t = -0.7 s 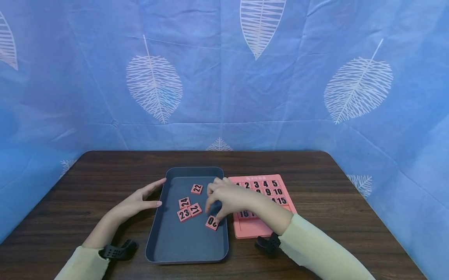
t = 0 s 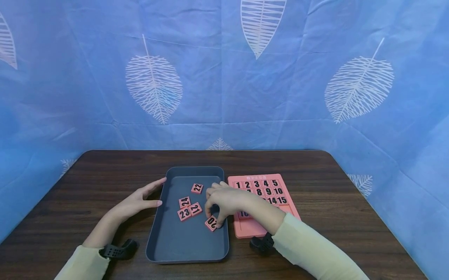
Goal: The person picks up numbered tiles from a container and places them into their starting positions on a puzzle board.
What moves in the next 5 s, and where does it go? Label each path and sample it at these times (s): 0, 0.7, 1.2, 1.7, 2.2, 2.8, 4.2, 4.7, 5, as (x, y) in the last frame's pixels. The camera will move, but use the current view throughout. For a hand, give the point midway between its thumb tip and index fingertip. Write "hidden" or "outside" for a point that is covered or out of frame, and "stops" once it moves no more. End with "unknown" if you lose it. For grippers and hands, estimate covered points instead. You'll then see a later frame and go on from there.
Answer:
pink tile numbered 20: (212, 223) (215, 214) (248, 206) (279, 207) (288, 210) stops
right hand: (217, 224) (222, 217) (254, 212) (285, 211) (294, 216) (292, 212) (202, 212) stops

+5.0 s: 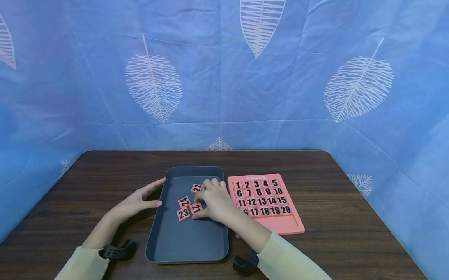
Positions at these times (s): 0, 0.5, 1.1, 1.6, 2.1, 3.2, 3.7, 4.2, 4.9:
pink tile numbered 21: (196, 208) (210, 210) (240, 219) (249, 223) (249, 223) stops
right hand: (199, 211) (213, 214) (244, 223) (251, 228) (256, 224) (249, 217) (217, 195) (203, 192) (203, 191)

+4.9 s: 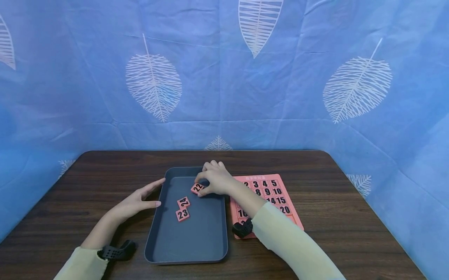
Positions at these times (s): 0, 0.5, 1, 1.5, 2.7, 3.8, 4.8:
pink tile numbered 22: (197, 188) (211, 189) (239, 205) (258, 220) (256, 223) hidden hidden
right hand: (201, 190) (215, 192) (244, 208) (261, 223) (262, 224) (217, 211) (189, 216)

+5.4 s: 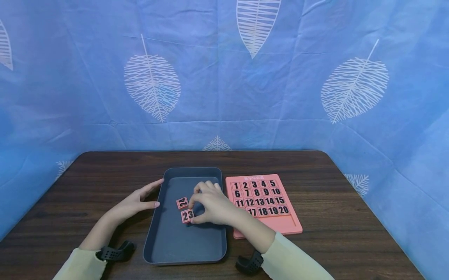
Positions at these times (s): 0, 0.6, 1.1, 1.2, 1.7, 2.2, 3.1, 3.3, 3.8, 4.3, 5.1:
pink tile numbered 23: (187, 215) (227, 214) (256, 216) (260, 217) (267, 221) (266, 222) hidden hidden hidden hidden hidden
pink tile numbered 24: (182, 203) (182, 203) (182, 203) (182, 203) (182, 203) (182, 203) (182, 203) (182, 203) (182, 203) (184, 203) (222, 203)
right hand: (196, 217) (236, 216) (263, 218) (267, 219) (275, 222) (268, 223) (207, 204) (198, 202) (189, 202) (190, 203) (230, 208)

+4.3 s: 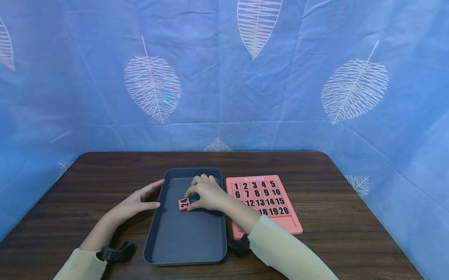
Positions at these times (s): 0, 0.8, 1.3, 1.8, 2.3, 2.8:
pink tile numbered 24: (184, 205) (223, 205) (258, 210) (276, 217) (279, 222) (278, 223)
right hand: (191, 204) (231, 209) (265, 215) (283, 222) (287, 227) (285, 226)

